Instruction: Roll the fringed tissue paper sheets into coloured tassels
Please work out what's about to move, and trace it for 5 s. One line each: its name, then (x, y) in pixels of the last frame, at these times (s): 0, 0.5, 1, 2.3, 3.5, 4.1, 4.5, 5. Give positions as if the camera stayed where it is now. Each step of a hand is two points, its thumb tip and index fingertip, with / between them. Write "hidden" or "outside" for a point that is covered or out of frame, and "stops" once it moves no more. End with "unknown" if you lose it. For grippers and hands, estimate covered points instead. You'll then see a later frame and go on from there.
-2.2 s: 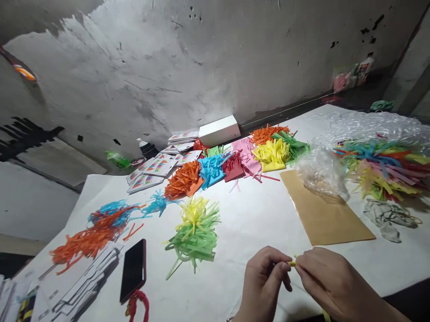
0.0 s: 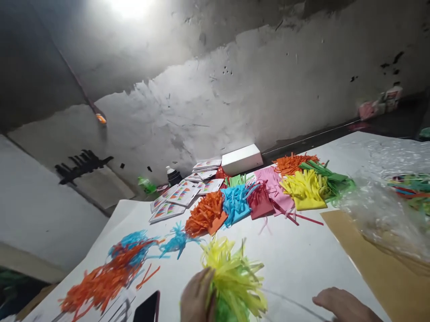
stack of folded pink fringed sheets: (275, 191) (275, 191) (275, 193) (312, 310) outside outside outside outside
left hand: (213, 286)/(216, 270) (243, 262)/(247, 258) (264, 210)/(262, 205) (289, 299)/(285, 275) outside/(324, 314) outside/(316, 315) outside outside

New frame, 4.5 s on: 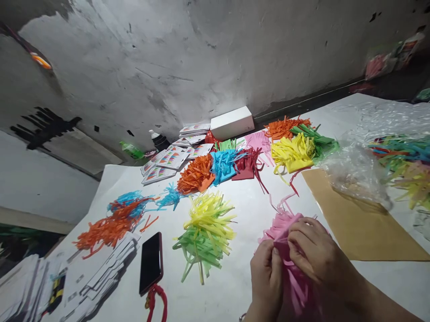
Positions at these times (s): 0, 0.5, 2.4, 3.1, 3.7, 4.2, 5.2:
stack of folded pink fringed sheets: (289, 250) (290, 252) (265, 152) stops
pink fringed tissue sheet: hidden hidden (354, 218) (340, 274) (366, 280) (385, 293) (364, 289)
pink fringed tissue sheet: hidden hidden (351, 219) (334, 271) (358, 275) (376, 288) (359, 285)
left hand: (276, 247)/(285, 257) (276, 254)/(287, 246) (320, 220)/(308, 181) (346, 283)/(326, 235) (346, 274)/(326, 240) unknown
right hand: (293, 241)/(289, 249) (296, 240)/(285, 241) (379, 216)/(365, 210) (370, 288)/(337, 267) (420, 310)/(376, 304) (407, 271)/(385, 244) (426, 272)/(405, 259)

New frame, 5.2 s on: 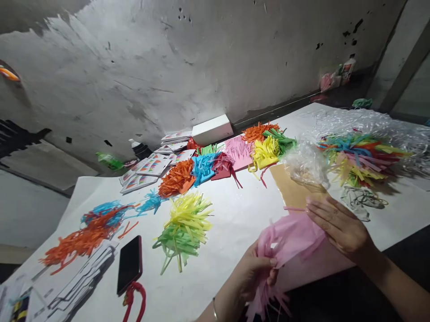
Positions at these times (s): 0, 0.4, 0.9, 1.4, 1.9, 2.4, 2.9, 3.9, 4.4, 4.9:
pink fringed tissue sheet: (292, 241) (268, 255) (267, 256) (273, 252) (272, 249) (267, 246) (263, 245) (262, 245) (262, 248) (258, 247)
pink fringed tissue sheet: (292, 241) (268, 257) (268, 261) (275, 257) (273, 257) (268, 268) stops
left hand: (279, 265)/(281, 244) (226, 259)/(226, 239) (272, 288)/(269, 258) (272, 274)/(274, 254) (270, 277)/(273, 261) (251, 264)/(258, 263) (246, 244)/(248, 254) (257, 256)/(261, 258) (245, 254)/(250, 261) (249, 255)/(248, 253)
right hand: (329, 223)/(310, 213) (299, 264)/(275, 258) (299, 259)/(278, 242) (365, 223)/(360, 209) (290, 261)/(279, 262) (280, 249)/(275, 254) (272, 231)/(271, 234) (274, 251)/(266, 255) (271, 237)/(277, 248) (271, 246)/(267, 255)

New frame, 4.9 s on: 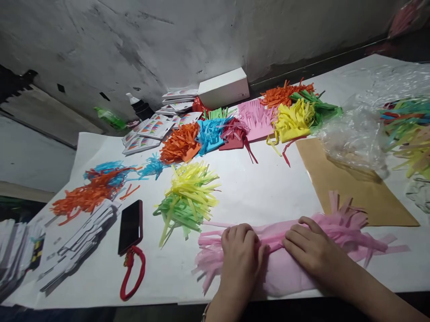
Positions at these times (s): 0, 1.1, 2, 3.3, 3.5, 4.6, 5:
pink fringed tissue sheet: (274, 237) (280, 250) (276, 250) (287, 251) (289, 252) (290, 247) (335, 258)
pink fringed tissue sheet: (284, 270) (284, 270) (284, 270) (284, 270) (284, 270) (284, 270) (295, 231)
left hand: (261, 243)/(260, 241) (263, 256)/(269, 260) (266, 249)/(274, 255) (270, 250)/(278, 254) (271, 249)/(276, 254) (295, 268)/(296, 272) (293, 266)/(289, 235)
right hand: (296, 242)/(286, 249) (301, 239)/(294, 249) (286, 247)/(284, 256) (307, 251)/(302, 258) (305, 245)/(307, 255) (304, 243)/(291, 245) unknown

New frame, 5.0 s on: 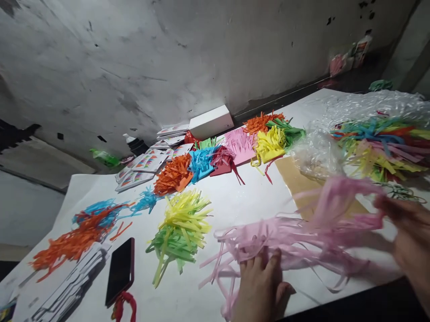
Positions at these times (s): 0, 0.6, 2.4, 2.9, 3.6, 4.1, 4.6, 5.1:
pink fringed tissue sheet: (309, 260) (379, 261) hidden (343, 240) (308, 292) (306, 306) (245, 276) (157, 241)
pink fringed tissue sheet: (279, 243) (270, 246) (270, 246) (270, 246) (270, 246) (270, 246) (270, 246) (265, 240)
left hand: (288, 282)/(279, 250) (364, 310)/(357, 285) (325, 156)/(320, 159) (336, 238)/(329, 240) (304, 293)/(300, 290) (303, 310)/(293, 307) (164, 286)/(162, 290) (223, 274)/(226, 271)

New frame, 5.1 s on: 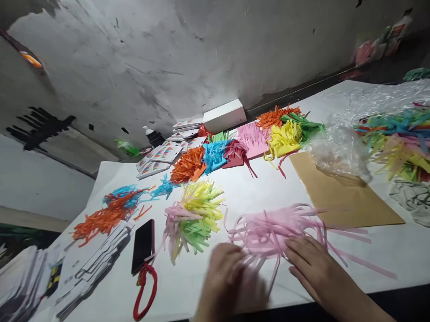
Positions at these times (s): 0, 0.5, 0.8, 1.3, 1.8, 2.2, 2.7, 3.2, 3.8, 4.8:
pink fringed tissue sheet: (279, 230) (280, 228) (279, 232) (281, 229) (282, 231) (286, 247) (289, 247) (286, 247) (289, 254) (286, 260)
left hand: (236, 257)/(239, 254) (248, 238)/(245, 224) (216, 235)/(215, 231) (278, 262)/(285, 252) (273, 253)/(280, 250) (277, 269)/(283, 272) (267, 244)/(272, 251) (271, 247)/(273, 242) (269, 258)/(275, 266) (275, 257)/(281, 268)
right hand: (294, 261)/(282, 253) (307, 254)/(307, 234) (317, 255)/(318, 237) (293, 265)/(289, 243) (317, 258)/(293, 248) (320, 267)/(299, 261) (303, 235)/(303, 243) (307, 256)/(292, 258) (311, 251)/(308, 260) (305, 258)/(299, 270)

